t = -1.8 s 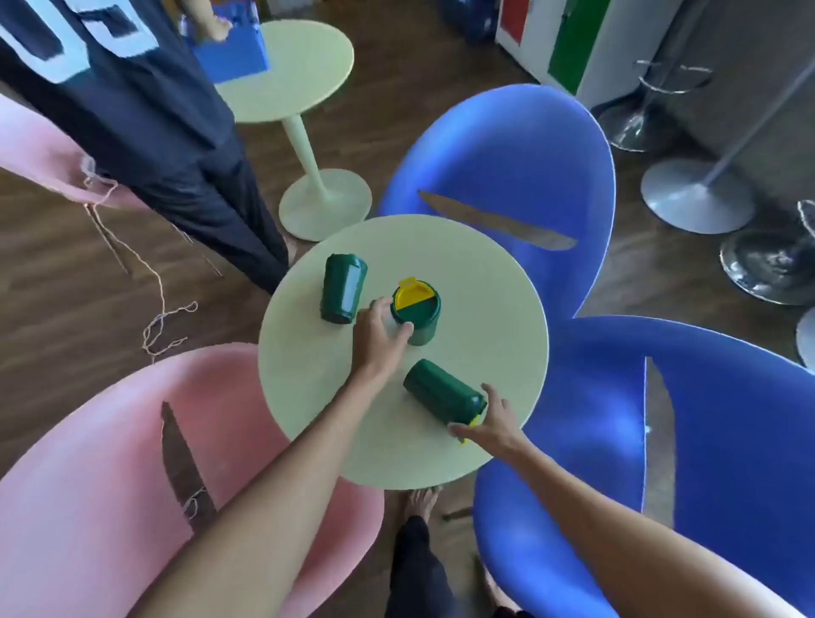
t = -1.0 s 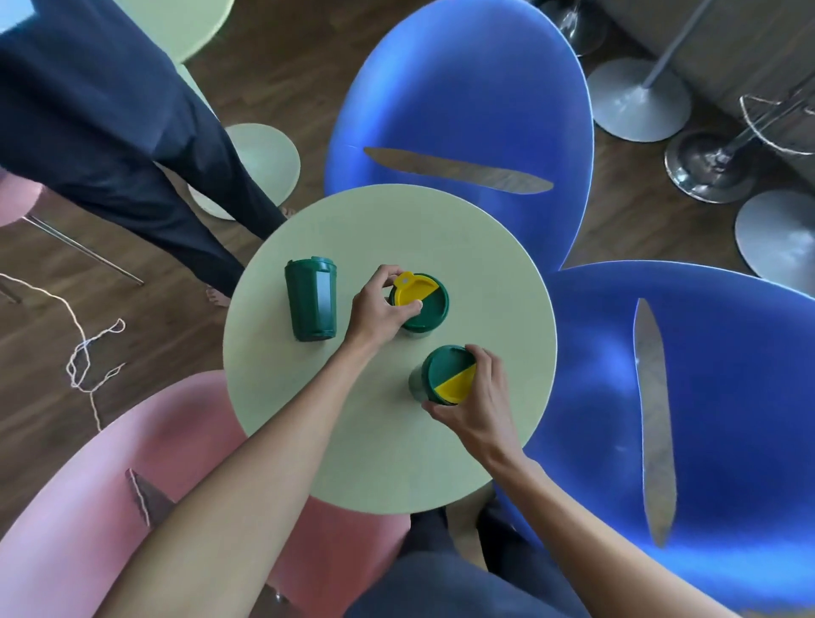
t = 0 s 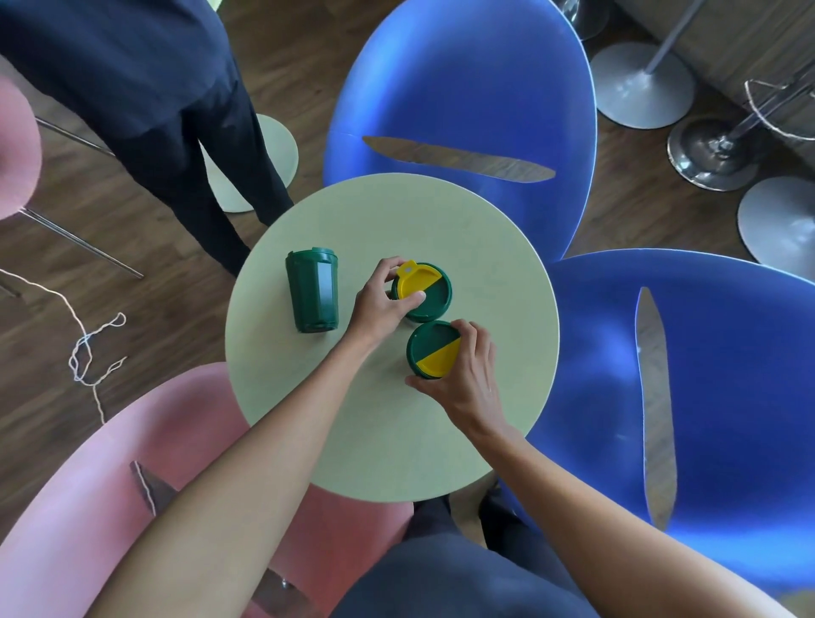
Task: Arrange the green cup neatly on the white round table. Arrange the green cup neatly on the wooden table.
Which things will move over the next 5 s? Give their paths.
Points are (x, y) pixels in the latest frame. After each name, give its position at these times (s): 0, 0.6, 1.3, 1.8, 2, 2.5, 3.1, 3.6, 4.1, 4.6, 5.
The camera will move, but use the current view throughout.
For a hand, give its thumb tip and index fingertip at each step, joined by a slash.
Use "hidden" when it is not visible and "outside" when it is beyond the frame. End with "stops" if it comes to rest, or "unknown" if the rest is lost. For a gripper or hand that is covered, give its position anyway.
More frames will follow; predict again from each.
green cup with yellow lid flap: (312, 291) (320, 290) (334, 306) (346, 317) (360, 326) (375, 328) (373, 327) (356, 319) (356, 319) hidden hidden
left hand: (425, 294)/(409, 266) (336, 271)/(297, 252) (367, 320)/(329, 318) (353, 316)/(328, 290) (364, 322)/(342, 299) (381, 327)/(360, 300) (380, 329)/(365, 303) (440, 302)/(444, 296) outside outside outside
right hand: (407, 380)/(451, 323) (408, 381)/(450, 323) (407, 380)/(450, 324) (406, 381)/(450, 323) (412, 384)/(451, 325) (418, 385)/(448, 326) (409, 390)/(444, 328) (521, 349)/(515, 338) outside outside outside

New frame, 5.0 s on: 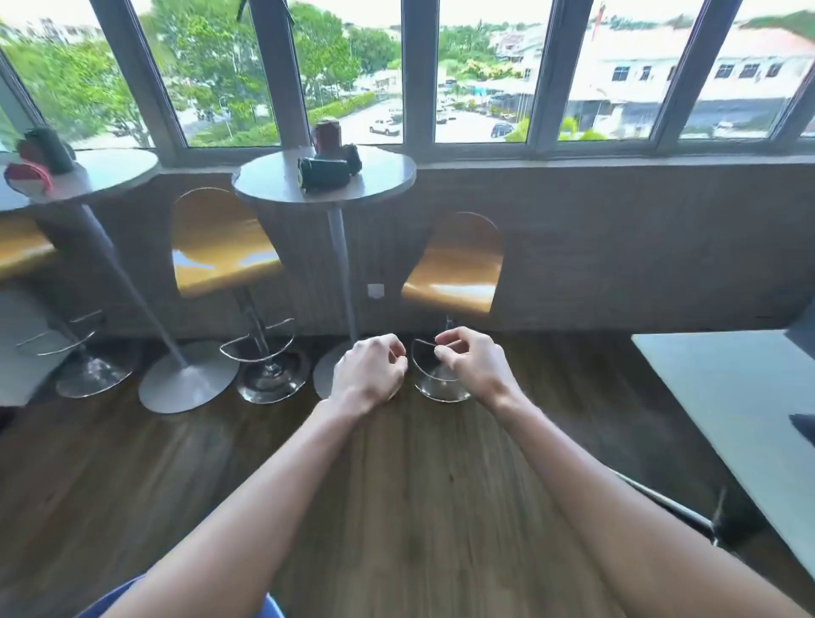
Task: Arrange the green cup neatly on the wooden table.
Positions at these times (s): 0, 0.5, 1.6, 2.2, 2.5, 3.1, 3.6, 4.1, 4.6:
dark green cup with yellow lid flap: (323, 175) (323, 175) (319, 165) (294, 148) (291, 147) (290, 145) (296, 155) stops
left hand: (402, 357)/(405, 356) (350, 205)/(349, 201) (316, 167)/(306, 164) (301, 147)/(284, 132) (307, 138)/(279, 127) (304, 150)/(279, 128) (308, 173)/(289, 157) (311, 172)/(291, 160) (311, 165)/(293, 158)
right hand: (440, 349)/(435, 345) (389, 191)/(386, 191) (340, 147)/(357, 159) (342, 150)/(358, 159) (342, 152)/(358, 160) (342, 151)/(357, 160) (342, 161)/(350, 155) (347, 170)/(351, 155) (328, 148)/(346, 127)

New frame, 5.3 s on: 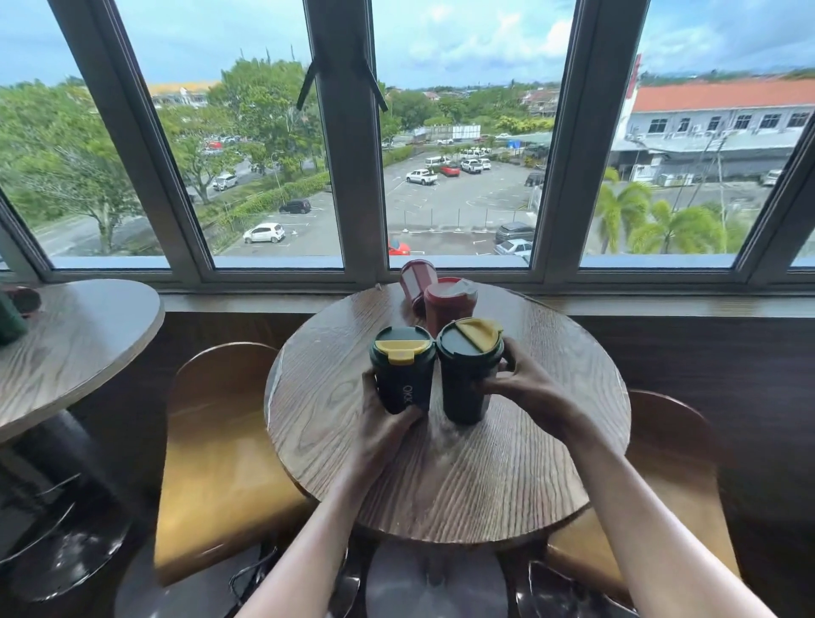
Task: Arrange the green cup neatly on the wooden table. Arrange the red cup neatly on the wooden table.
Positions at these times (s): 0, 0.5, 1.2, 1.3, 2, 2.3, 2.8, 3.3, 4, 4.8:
left hand: (425, 407)/(392, 373) (426, 407)/(392, 370) (426, 408)/(394, 368) (424, 406)/(393, 368) (423, 401)/(396, 365) (375, 338)/(371, 333) (398, 334)/(406, 340) (403, 330)/(414, 333) (397, 334)/(408, 335) (394, 292)/(395, 301)
right hand: (476, 393)/(478, 341) (447, 383)/(492, 340) (450, 408)/(487, 366) (449, 406)/(489, 366) (452, 415)/(491, 364) (528, 321)/(518, 325) (444, 276)/(459, 298) (448, 290)/(457, 285) (456, 309)/(448, 292) (450, 295)/(445, 291)

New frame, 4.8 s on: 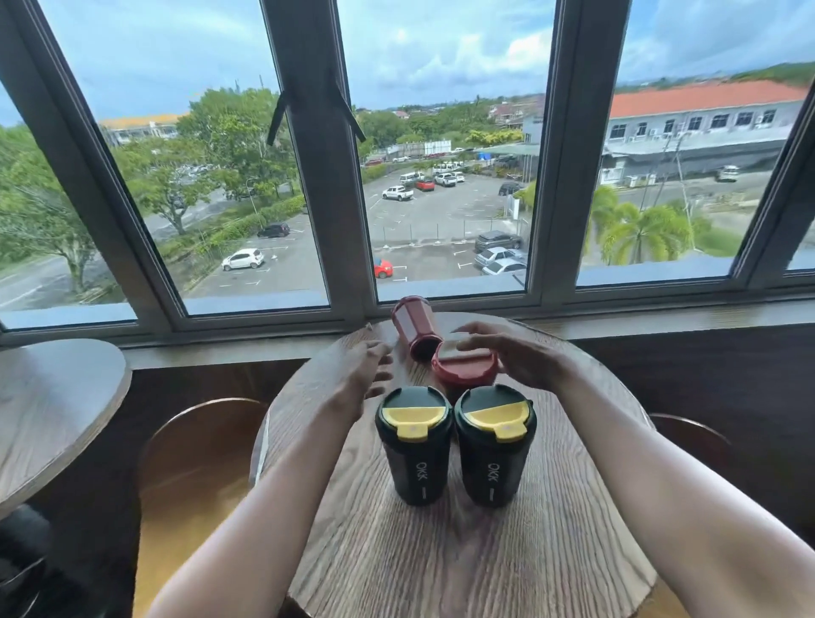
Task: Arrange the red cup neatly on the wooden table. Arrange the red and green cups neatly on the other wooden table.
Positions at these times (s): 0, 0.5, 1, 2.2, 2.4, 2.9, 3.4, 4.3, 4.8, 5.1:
red cup with white lid flap: (416, 327) (418, 328) (416, 323) (401, 361) (403, 364) (404, 366) (402, 370) hidden hidden hidden
left hand: (390, 344)/(392, 351) (421, 303)/(399, 310) (430, 319)/(405, 293) (399, 353)/(402, 339) (401, 360)/(405, 343) (404, 365)/(405, 348) (338, 357)/(341, 353) outside outside outside
right hand: (456, 347)/(448, 339) (456, 357)/(445, 343) (455, 357)/(445, 348) (463, 362)/(453, 349) (467, 358)/(455, 346) (468, 363)/(469, 337) (419, 329)/(417, 311) outside outside outside

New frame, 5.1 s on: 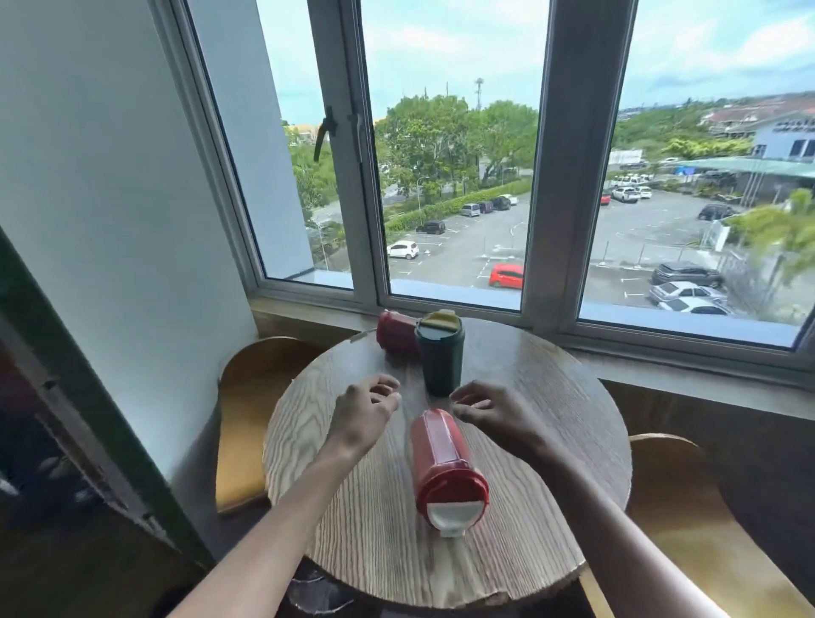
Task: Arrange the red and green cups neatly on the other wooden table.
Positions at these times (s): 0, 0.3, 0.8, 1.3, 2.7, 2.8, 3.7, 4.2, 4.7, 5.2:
red cup with white lid flap: (447, 469) (447, 469) (439, 464) (436, 398) (435, 387) stops
red cup with white lid flap: (397, 334) (397, 334) (397, 334) (397, 334) (405, 338) (405, 339) (377, 362) (380, 367) (388, 369) (395, 372)
dark green cup with yellow lid flap: (441, 354) (441, 354) (440, 353) (439, 353) (435, 349) (435, 348) (433, 349) (433, 345) (434, 341) (435, 337)
left hand: (398, 392)/(398, 384) (418, 351)/(419, 320) (432, 328)/(438, 320) (433, 328)/(437, 320) (394, 307)/(390, 324) (396, 312)/(391, 325) (375, 363)/(404, 323) (376, 382)/(380, 325) (385, 392)/(388, 348) (386, 392)/(398, 349)
right hand: (453, 409)/(450, 400) (439, 423)/(444, 416) (399, 481)/(456, 445) (399, 391)/(458, 364) (431, 336)/(437, 333) (433, 336)/(437, 333) (432, 334)/(438, 330) (431, 334)/(437, 330) (438, 329)/(437, 331) (445, 331)/(438, 329)

